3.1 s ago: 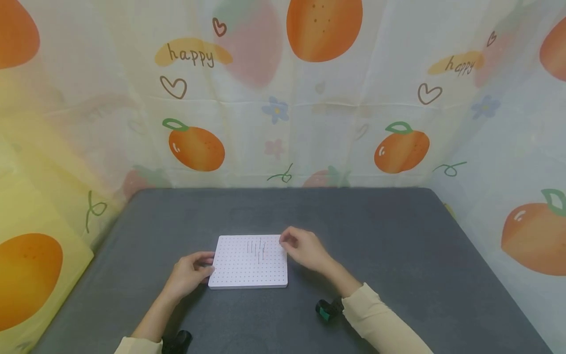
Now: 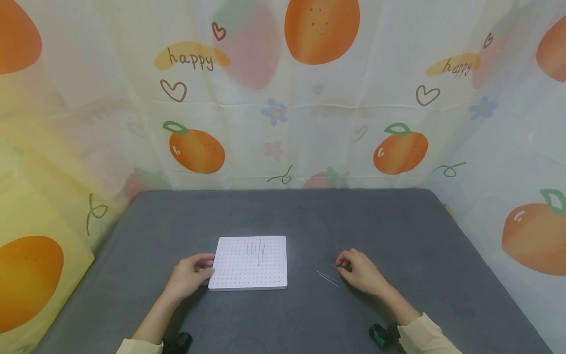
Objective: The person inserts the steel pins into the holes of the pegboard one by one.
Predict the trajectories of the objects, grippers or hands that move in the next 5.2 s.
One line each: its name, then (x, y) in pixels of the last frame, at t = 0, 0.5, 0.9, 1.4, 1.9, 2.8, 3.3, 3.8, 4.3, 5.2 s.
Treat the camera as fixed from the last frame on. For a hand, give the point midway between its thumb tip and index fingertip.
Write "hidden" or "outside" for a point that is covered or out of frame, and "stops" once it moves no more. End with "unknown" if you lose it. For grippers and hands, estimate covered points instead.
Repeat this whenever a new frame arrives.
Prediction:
steel pin: (338, 267) (339, 269) (339, 269) (339, 268) (334, 257) (308, 251) (294, 249) (281, 251) (270, 254) (267, 256)
right hand: (332, 267) (335, 270) (334, 270) (334, 268) (328, 257) (304, 249) (290, 247) (277, 248) (268, 250) (264, 254)

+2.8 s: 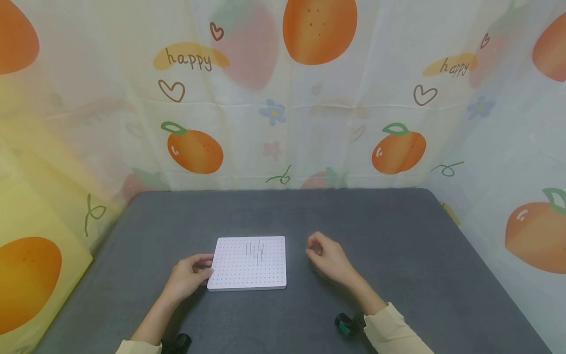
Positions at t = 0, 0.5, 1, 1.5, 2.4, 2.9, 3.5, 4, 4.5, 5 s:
steel pin: (307, 251) (293, 249) (280, 251) (269, 254) stops
right hand: (303, 249) (289, 247) (276, 248) (267, 250) (263, 254) (263, 254) (281, 253) (303, 253) (316, 265) (321, 272)

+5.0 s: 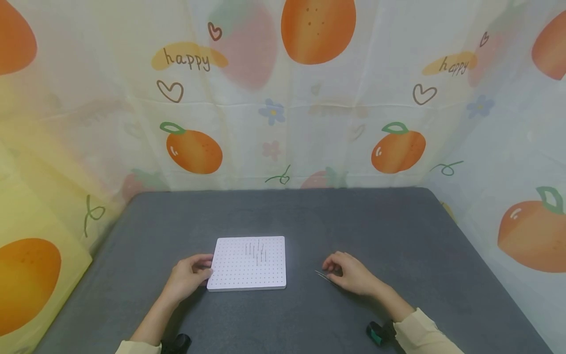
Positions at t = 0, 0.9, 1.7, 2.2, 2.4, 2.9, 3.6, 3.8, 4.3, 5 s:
steel pin: (323, 274) (324, 274) (322, 273) (325, 272) (326, 272) (325, 271) (313, 259) (312, 256) (302, 253) (281, 251)
right hand: (320, 271) (321, 273) (320, 272) (320, 273) (320, 273) (322, 268) (311, 257) (307, 256) (297, 251) (276, 247)

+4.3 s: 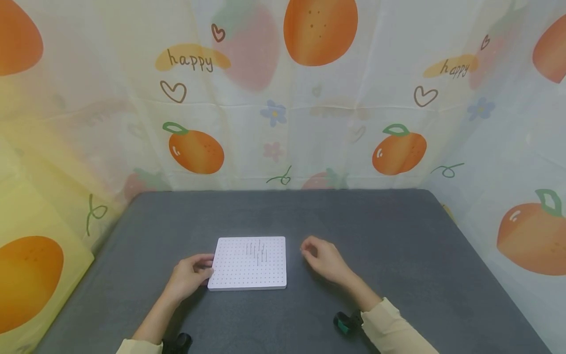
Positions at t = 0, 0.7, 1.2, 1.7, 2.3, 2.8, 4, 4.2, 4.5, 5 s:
steel pin: (302, 253) (281, 251) (272, 246) stops
right hand: (297, 251) (277, 247) (269, 244) (267, 245) (267, 248) (277, 250) (312, 260) (315, 266) (318, 272) (321, 280)

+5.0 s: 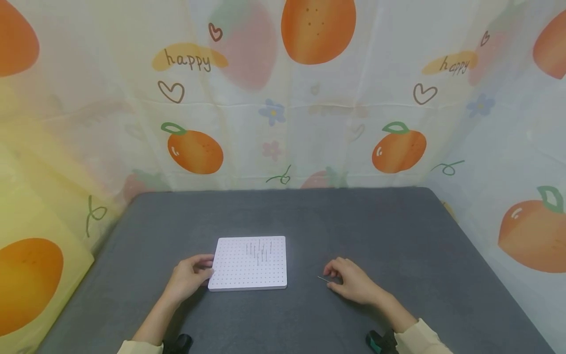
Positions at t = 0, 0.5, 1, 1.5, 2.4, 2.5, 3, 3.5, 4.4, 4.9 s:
steel pin: (325, 280) (328, 280) (329, 280) (329, 280) (330, 274) (330, 271) (318, 259) (305, 253) (284, 254) (276, 255)
right hand: (321, 279) (322, 279) (324, 280) (323, 280) (324, 272) (323, 269) (313, 258) (302, 250) (280, 252) (272, 253)

